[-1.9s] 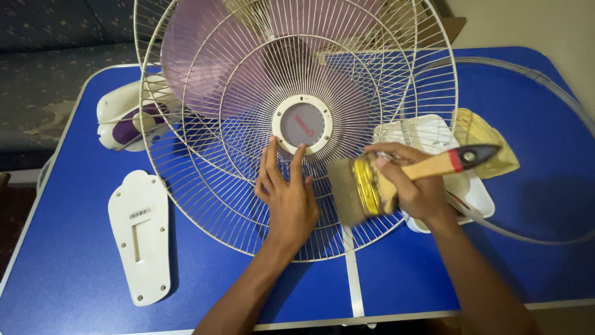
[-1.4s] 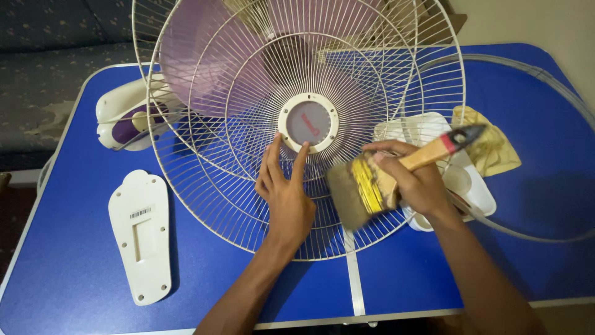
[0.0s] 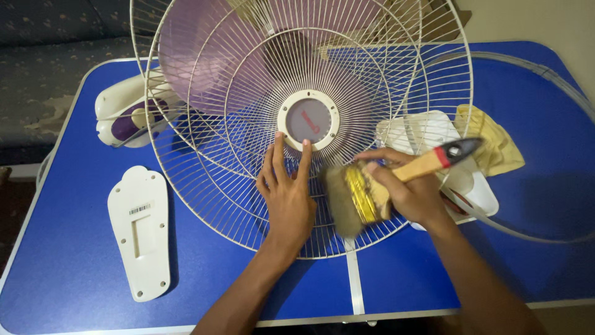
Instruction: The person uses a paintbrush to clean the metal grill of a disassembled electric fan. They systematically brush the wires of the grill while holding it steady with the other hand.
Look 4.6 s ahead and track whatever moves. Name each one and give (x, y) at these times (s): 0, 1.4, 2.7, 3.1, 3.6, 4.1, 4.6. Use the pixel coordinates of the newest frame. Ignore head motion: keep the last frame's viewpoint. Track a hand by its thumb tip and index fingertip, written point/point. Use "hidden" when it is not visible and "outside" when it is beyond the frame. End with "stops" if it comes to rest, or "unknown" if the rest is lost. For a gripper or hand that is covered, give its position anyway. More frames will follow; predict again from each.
wide paintbrush with wooden handle: (390, 180) (416, 166) (413, 159) (410, 158) (410, 171) (404, 172) (390, 166)
left hand: (296, 190)/(308, 144) (293, 192)/(307, 144) (327, 183)/(307, 145) (327, 183)/(306, 146) (327, 183)/(307, 147) (327, 183)/(307, 146) (339, 192)/(304, 144)
right hand: (369, 169)/(357, 161) (404, 144)/(395, 129) (390, 143)/(410, 127) (389, 141)/(396, 148) (382, 156)/(390, 154) (381, 167)/(393, 163) (375, 169)/(369, 150)

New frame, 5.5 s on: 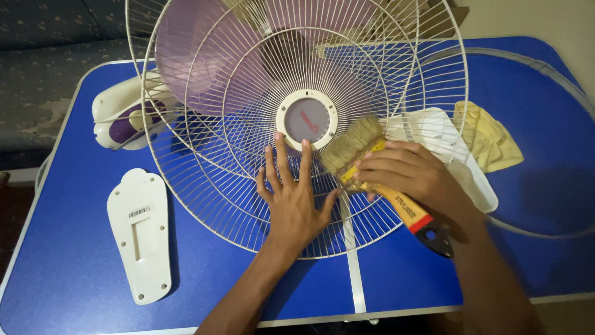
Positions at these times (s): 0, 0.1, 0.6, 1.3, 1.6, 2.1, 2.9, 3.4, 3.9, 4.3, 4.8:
wide paintbrush with wooden handle: (386, 184) (384, 184) (383, 187) (378, 190) (376, 185) (381, 183) (400, 161) (392, 171) (389, 179) (402, 154) (375, 191)
right hand: (369, 194)/(360, 176) (367, 198)/(360, 178) (366, 195)/(355, 179) (359, 199)/(348, 183) (362, 204)/(355, 182) (361, 198)/(355, 177) (372, 165)/(377, 150) (376, 174)/(369, 161) (367, 184)/(365, 168) (377, 154)/(379, 138) (361, 198)/(350, 181)

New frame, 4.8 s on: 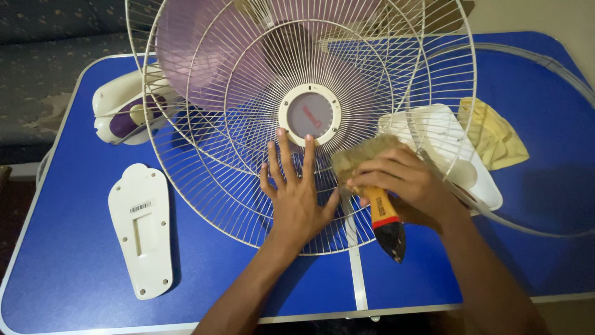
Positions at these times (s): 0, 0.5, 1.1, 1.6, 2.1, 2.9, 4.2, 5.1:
wide paintbrush with wooden handle: (376, 189) (386, 175) (374, 188) (375, 187) (395, 164) (381, 190) (393, 178) (383, 189)
right hand: (362, 197)/(351, 179) (364, 180)/(360, 161) (353, 187)/(346, 172) (353, 190)/(346, 173) (372, 162)/(373, 142) (358, 190)/(354, 172) (372, 176)/(368, 159) (364, 197)/(366, 187)

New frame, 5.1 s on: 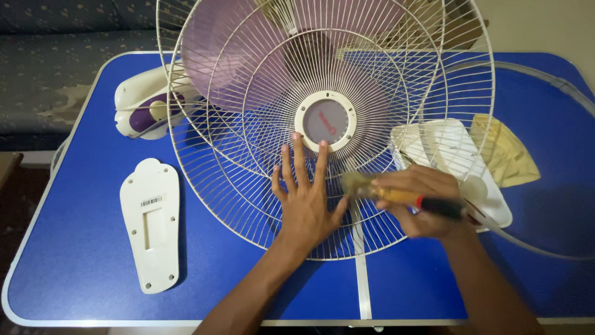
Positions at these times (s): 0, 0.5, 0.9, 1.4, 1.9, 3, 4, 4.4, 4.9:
wide paintbrush with wooden handle: (395, 195) (406, 177) (400, 181) (382, 239) (372, 246) (413, 230) (418, 231) (375, 254) (357, 263)
left hand: (349, 199)/(322, 143) (353, 195)/(323, 143) (352, 193)/(322, 142) (331, 193)/(325, 142) (335, 250)/(324, 217) (342, 262)/(318, 224) (342, 262)/(287, 212) (335, 262)/(286, 239) (330, 262)/(278, 216)
right hand: (375, 202)/(378, 192) (388, 174)/(391, 155) (390, 186)/(385, 164) (367, 235)/(361, 211) (357, 240)/(353, 220) (392, 226)/(389, 207) (413, 233)/(397, 210) (358, 249)/(351, 229) (342, 263)/(334, 247)

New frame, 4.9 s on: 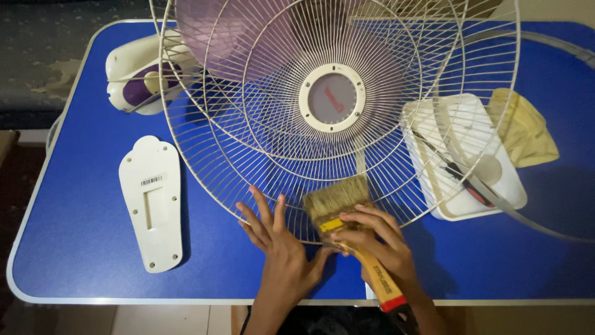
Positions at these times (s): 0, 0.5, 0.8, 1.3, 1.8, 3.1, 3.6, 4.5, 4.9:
wide paintbrush with wooden handle: (361, 248) (390, 241) (395, 234) (404, 238) (391, 242) (397, 242) (369, 192) stops
left hand: (332, 245)/(278, 198) (319, 245)/(296, 206) (335, 241)/(311, 210) (367, 245)/(354, 210) (333, 244)/(320, 206) (330, 243)/(317, 211) (332, 246)/(320, 211) stops
right hand: (345, 247)/(336, 232) (373, 245)/(363, 230) (386, 239)/(368, 223) (384, 223)/(380, 213) (368, 241)/(362, 222) (374, 239)/(371, 219) (357, 202)/(353, 182) (360, 188)/(351, 174) (358, 205)/(353, 184)

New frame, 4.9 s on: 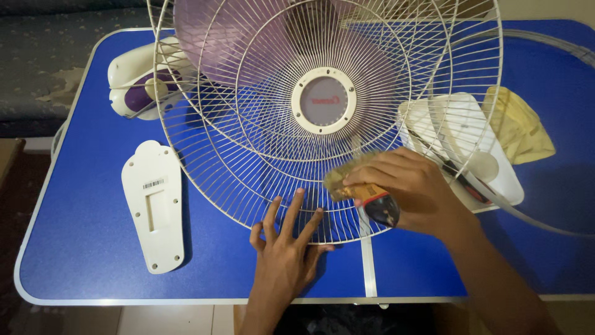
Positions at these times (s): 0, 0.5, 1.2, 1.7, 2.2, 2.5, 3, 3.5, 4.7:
wide paintbrush with wooden handle: (364, 190) (364, 180) (384, 154) (390, 159) (340, 206) (343, 216) (363, 192) (372, 209) (375, 222)
right hand: (355, 205)/(349, 184) (347, 177)/(343, 156) (370, 158)/(365, 156) (371, 160)/(371, 160) (329, 226)/(338, 208) (337, 233)/(329, 208) (348, 212)/(338, 187) (353, 223)/(346, 200) (352, 233)/(350, 210)

